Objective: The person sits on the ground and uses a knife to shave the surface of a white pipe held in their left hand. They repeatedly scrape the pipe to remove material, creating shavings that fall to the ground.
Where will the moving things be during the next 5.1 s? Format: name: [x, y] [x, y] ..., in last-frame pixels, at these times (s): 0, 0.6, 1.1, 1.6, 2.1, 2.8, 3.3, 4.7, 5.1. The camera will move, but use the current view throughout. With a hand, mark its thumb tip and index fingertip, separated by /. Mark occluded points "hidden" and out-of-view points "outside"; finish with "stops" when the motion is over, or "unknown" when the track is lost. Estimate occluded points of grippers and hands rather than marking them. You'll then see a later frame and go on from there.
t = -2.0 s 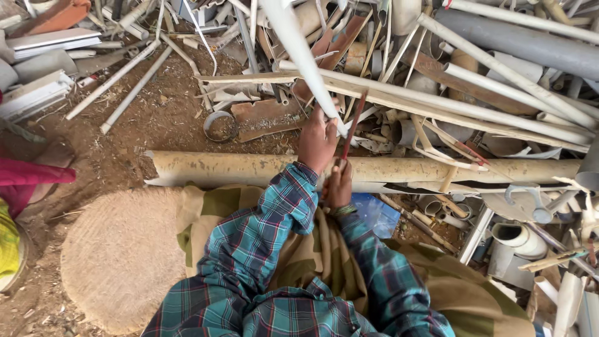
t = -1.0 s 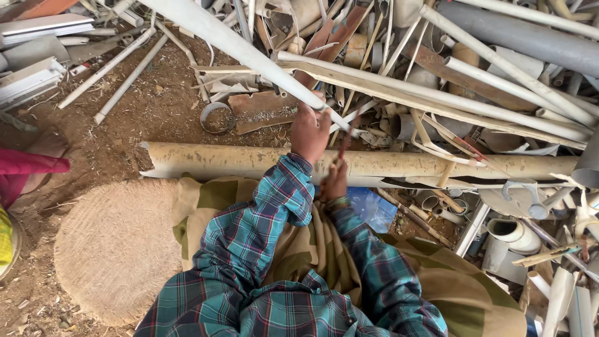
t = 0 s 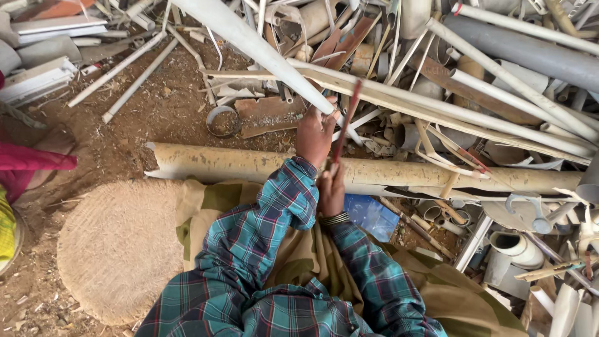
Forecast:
long white pipe: [268, 58] [273, 57] [289, 62] [286, 62] [263, 62] [273, 59] [277, 60] [311, 64] [295, 54]
red-bladed knife: [346, 124] [351, 150] [348, 141] [344, 125] [348, 139] [341, 124] [345, 152] [344, 123] [343, 123]
left hand: [335, 113]/[333, 100] [331, 107]/[325, 95] [328, 113]/[326, 96] [340, 117]/[326, 110] [332, 112]/[327, 106] [326, 112]/[319, 100] [329, 113]/[324, 103] [333, 114]/[327, 105] [334, 112]/[321, 104]

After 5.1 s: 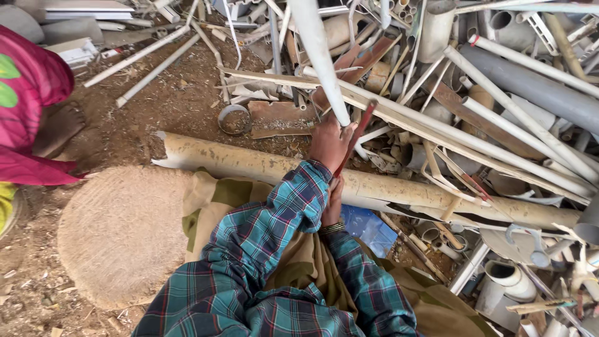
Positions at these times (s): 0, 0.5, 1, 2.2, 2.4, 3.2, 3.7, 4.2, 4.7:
long white pipe: [323, 66] [316, 69] [316, 78] [323, 77] [316, 79] [307, 79] [314, 80] [323, 82] [324, 83]
red-bladed knife: [357, 137] [351, 167] [356, 148] [360, 146] [354, 160] [355, 165] [353, 155] [342, 138] [348, 166]
left hand: [353, 125]/[341, 116] [346, 121]/[342, 109] [346, 120]/[340, 112] [346, 121]/[338, 99] [347, 117]/[339, 104] [348, 115]/[341, 107] [352, 123]/[344, 110] [340, 108]/[323, 91] [344, 112]/[336, 99]

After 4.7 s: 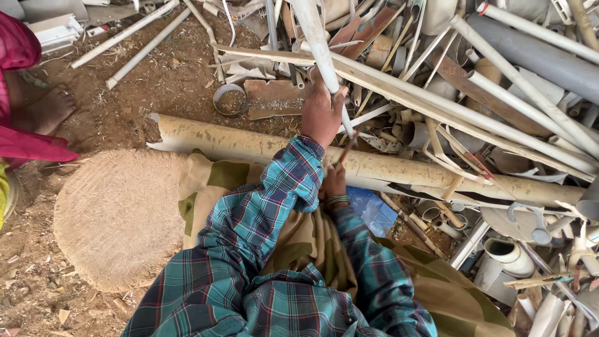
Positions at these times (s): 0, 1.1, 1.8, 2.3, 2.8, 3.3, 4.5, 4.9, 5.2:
long white pipe: [324, 60] [345, 63] [346, 61] [338, 62] [333, 59] [335, 58] [329, 60] [327, 59] [323, 59]
red-bladed knife: [347, 149] [355, 120] [359, 112] [354, 131] [351, 147] [355, 128] [356, 128] [355, 122] [347, 153]
left hand: [345, 92]/[336, 77] [357, 101]/[350, 93] [359, 103]/[347, 92] [355, 103]/[345, 95] [352, 101]/[340, 88] [350, 103]/[338, 82] [349, 105]/[341, 91] [349, 100]/[342, 88] [348, 100]/[341, 90]

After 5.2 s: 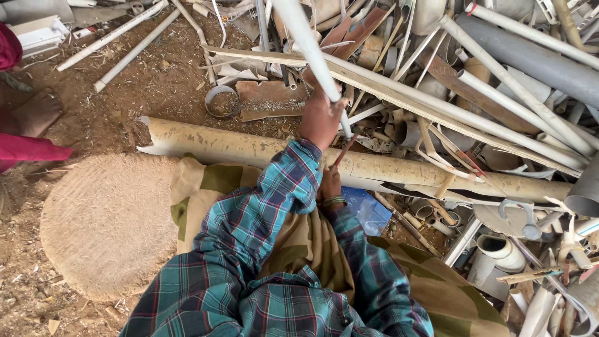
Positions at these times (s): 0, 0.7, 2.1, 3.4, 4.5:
long white pipe: [316, 60] [324, 63] [338, 61] [325, 62] [331, 62]
red-bladed knife: [343, 153] [354, 130] [358, 100] [356, 128] [356, 110]
right hand: [323, 165]/[323, 164] [344, 156]/[344, 156] [337, 155]/[343, 145] [340, 157]/[343, 154] [337, 155]/[343, 145]

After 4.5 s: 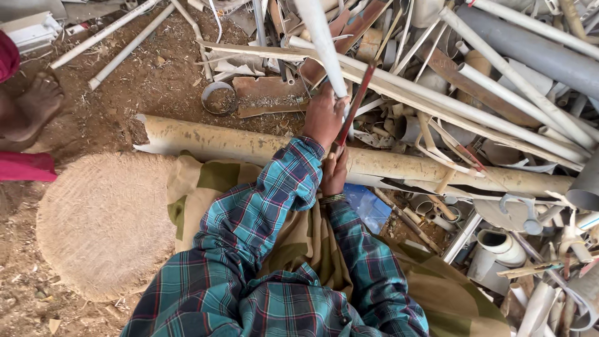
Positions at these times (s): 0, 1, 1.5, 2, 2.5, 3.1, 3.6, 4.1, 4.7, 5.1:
red-bladed knife: [356, 107] [352, 135] [356, 106] [351, 109] [347, 141] [359, 111] [354, 111] [353, 137] [355, 99] [357, 106]
left hand: [344, 100]/[341, 86] [347, 103]/[337, 97] [347, 99]/[340, 84] [339, 97]/[335, 87] [337, 92]/[325, 77] [350, 101]/[339, 90] [343, 96]/[337, 89] [343, 97]/[332, 76] [349, 103]/[337, 83] [352, 104]/[341, 93]
right hand: [337, 152]/[343, 142] [335, 157]/[333, 156] [333, 157]/[338, 145] [330, 159]/[336, 149] [333, 160]/[331, 156] [333, 158]/[336, 149] [332, 157]/[338, 146] [330, 160]/[337, 153] [328, 159]/[341, 146] [330, 158]/[341, 148]

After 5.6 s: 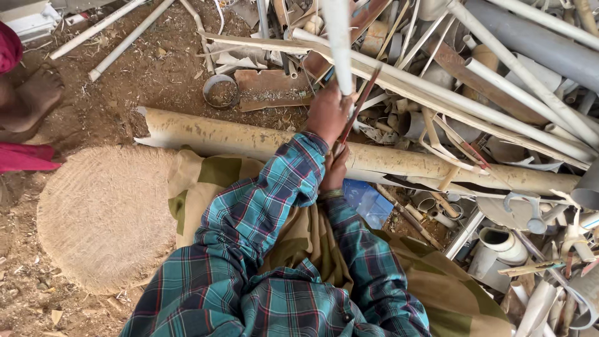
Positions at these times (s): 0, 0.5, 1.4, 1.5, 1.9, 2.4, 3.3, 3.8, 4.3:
long white pipe: [343, 56] [339, 51] [337, 50] [346, 50] [334, 47] [335, 47] [307, 38] [325, 46] [335, 50]
red-bladed knife: [358, 108] [354, 135] [360, 110] [364, 90] [356, 84] [356, 104] [353, 133] [356, 126] [379, 120]
left hand: [352, 91]/[349, 74] [354, 89]/[344, 70] [352, 93]/[346, 83] [356, 95]/[345, 83] [345, 87]/[338, 69] [353, 78]/[342, 63] [353, 82]/[334, 65] [354, 77]/[334, 55] [361, 72]/[358, 59]
right hand: [334, 152]/[346, 141] [334, 151]/[341, 148] [333, 149]/[340, 142] [332, 151]/[345, 138] [328, 154]/[336, 138] [333, 150]/[345, 138] [332, 154]/[338, 148] [332, 153]/[337, 148] [356, 161]/[357, 155]

